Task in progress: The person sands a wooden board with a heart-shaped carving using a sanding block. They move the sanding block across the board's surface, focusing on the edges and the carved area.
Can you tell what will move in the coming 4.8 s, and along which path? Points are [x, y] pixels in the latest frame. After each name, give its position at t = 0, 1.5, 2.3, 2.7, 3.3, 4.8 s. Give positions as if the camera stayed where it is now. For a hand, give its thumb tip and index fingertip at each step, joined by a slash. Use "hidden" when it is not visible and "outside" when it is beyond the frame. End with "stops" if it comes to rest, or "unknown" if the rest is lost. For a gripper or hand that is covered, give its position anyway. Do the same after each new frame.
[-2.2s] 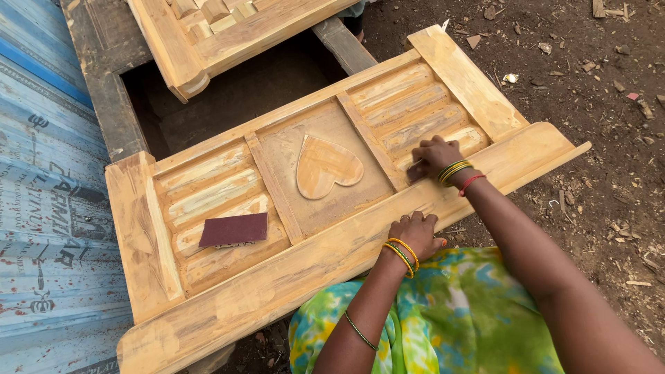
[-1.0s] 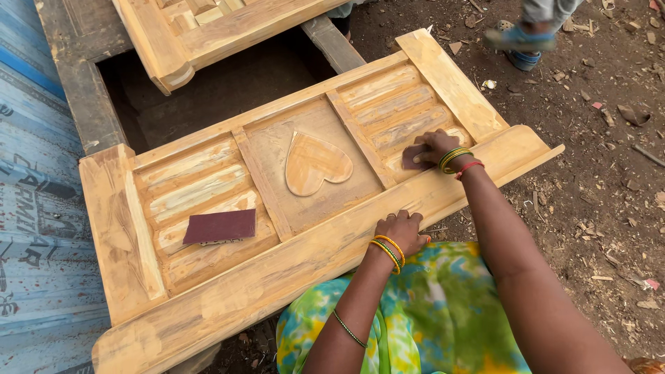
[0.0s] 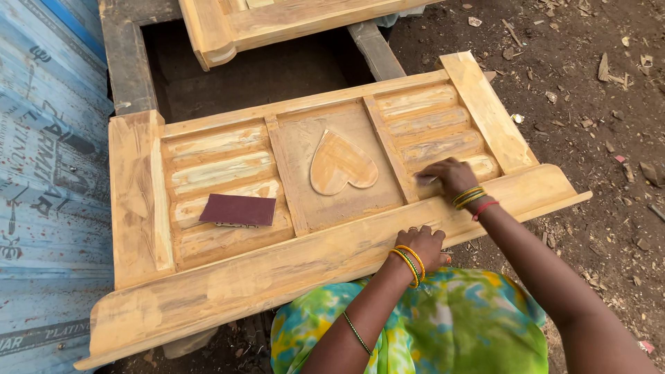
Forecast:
small folded maroon sandpaper piece: [426, 179] [436, 167] [467, 161] [401, 169] [416, 164] [410, 171]
right hand: [447, 173]/[428, 168] [446, 167]/[434, 164] [475, 156]/[470, 157] [413, 175]/[404, 170] [421, 162]/[419, 154] [416, 177]/[411, 175]

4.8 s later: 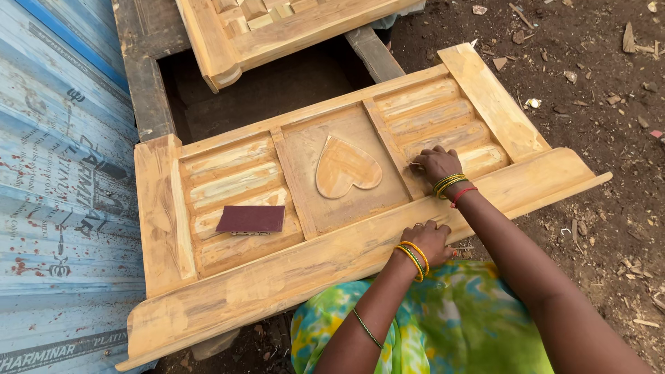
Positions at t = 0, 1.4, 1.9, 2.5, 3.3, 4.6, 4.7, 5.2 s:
small folded maroon sandpaper piece: [416, 166] [426, 174] [423, 175] [420, 171] [418, 175] [485, 148] [460, 154] [430, 170]
right hand: [422, 172]/[417, 170] [432, 178]/[423, 177] [427, 174]/[417, 172] [421, 175]/[419, 174] [425, 180]/[415, 176] [488, 148]/[484, 145] [466, 149]/[461, 149] [433, 169]/[427, 169]

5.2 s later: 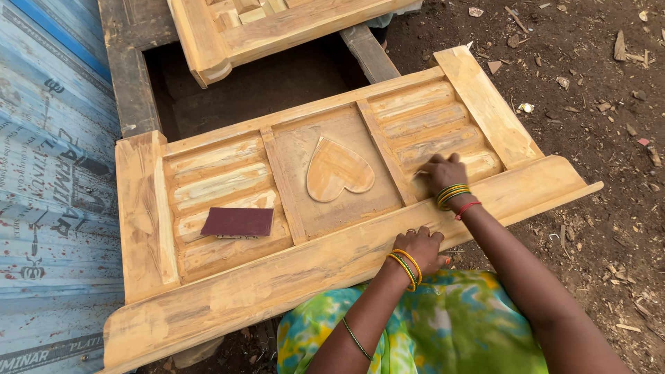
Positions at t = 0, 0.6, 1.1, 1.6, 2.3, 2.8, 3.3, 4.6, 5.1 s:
small folded maroon sandpaper piece: [423, 172] [415, 142] [391, 164] [412, 161] [408, 150] [409, 159] [412, 164] [399, 153] [397, 159]
right hand: [426, 172]/[420, 171] [419, 144]/[423, 138] [398, 166]/[403, 166] [407, 157]/[419, 148] [407, 144]/[416, 136] [406, 155]/[417, 148] [407, 162]/[417, 152] [404, 151]/[405, 151] [402, 154]/[406, 157]

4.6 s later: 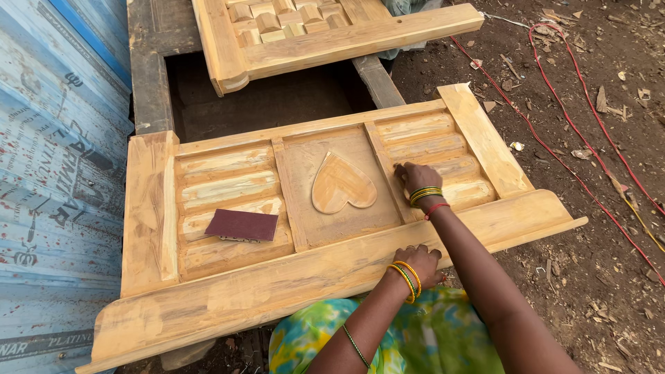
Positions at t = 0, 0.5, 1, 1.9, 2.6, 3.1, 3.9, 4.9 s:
small folded maroon sandpaper piece: [401, 177] [398, 182] [407, 186] [404, 180] [412, 195] [394, 190] [407, 187] [440, 185]
left hand: [443, 277]/[433, 258] [443, 276]/[433, 258] [444, 278]/[434, 259] [444, 278]/[433, 259] [442, 275]/[431, 256] [444, 274]/[436, 255] [429, 275]/[425, 253] [445, 276]/[435, 254]
right hand: [406, 175]/[407, 175] [403, 178]/[407, 181] [406, 185]/[410, 185] [406, 185]/[408, 182] [408, 193]/[412, 185] [394, 184]/[402, 192] [405, 191]/[406, 194] [446, 186]/[436, 185]

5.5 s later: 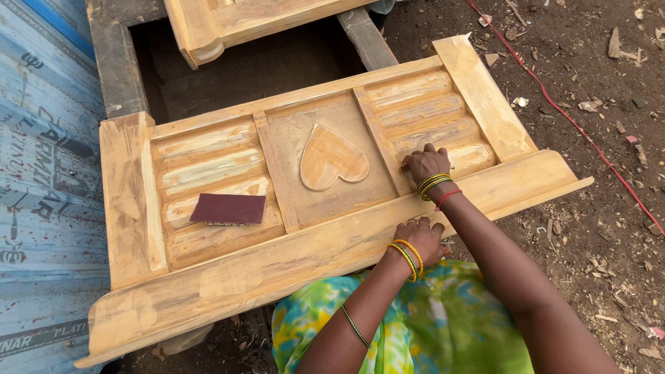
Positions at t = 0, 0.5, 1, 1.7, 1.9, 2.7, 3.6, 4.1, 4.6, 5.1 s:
small folded maroon sandpaper piece: [406, 166] [407, 162] [370, 176] [348, 207] [342, 207] [370, 198] [357, 197] [349, 200] stops
left hand: [448, 250]/[436, 230] [447, 250]/[435, 228] [261, 254]/[256, 238] [110, 286]/[118, 295] [113, 284]/[118, 298] [116, 284]/[125, 295] [124, 281]/[129, 293] stops
right hand: [418, 158]/[412, 161] [416, 157]/[409, 158] [381, 176]/[371, 178] [346, 205]/[345, 203] [339, 207]/[341, 208] [375, 198]/[367, 196] [355, 199]/[354, 199] [348, 202]/[350, 200] stops

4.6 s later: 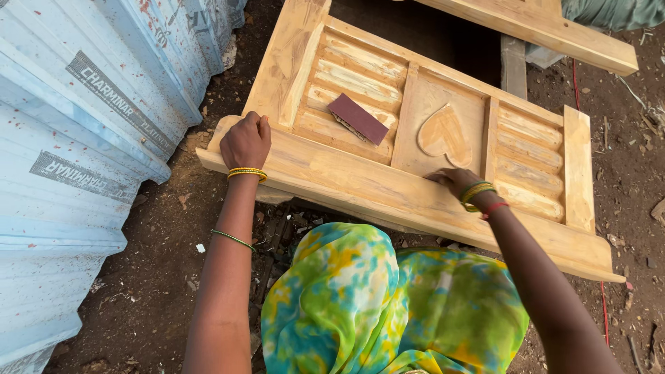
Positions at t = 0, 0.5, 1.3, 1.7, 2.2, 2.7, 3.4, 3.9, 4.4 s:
small folded maroon sandpaper piece: [433, 177] [436, 176] [426, 175] [455, 186] [453, 184] [456, 186] [419, 174] [430, 173] [437, 178]
right hand: [441, 179]/[440, 176] [438, 177]/[439, 177] [436, 177]/[429, 171] [453, 181]/[458, 182] [451, 183]/[455, 181] [457, 185]/[457, 184] [425, 175]/[424, 175] [437, 175]/[432, 170] [436, 177]/[434, 171]

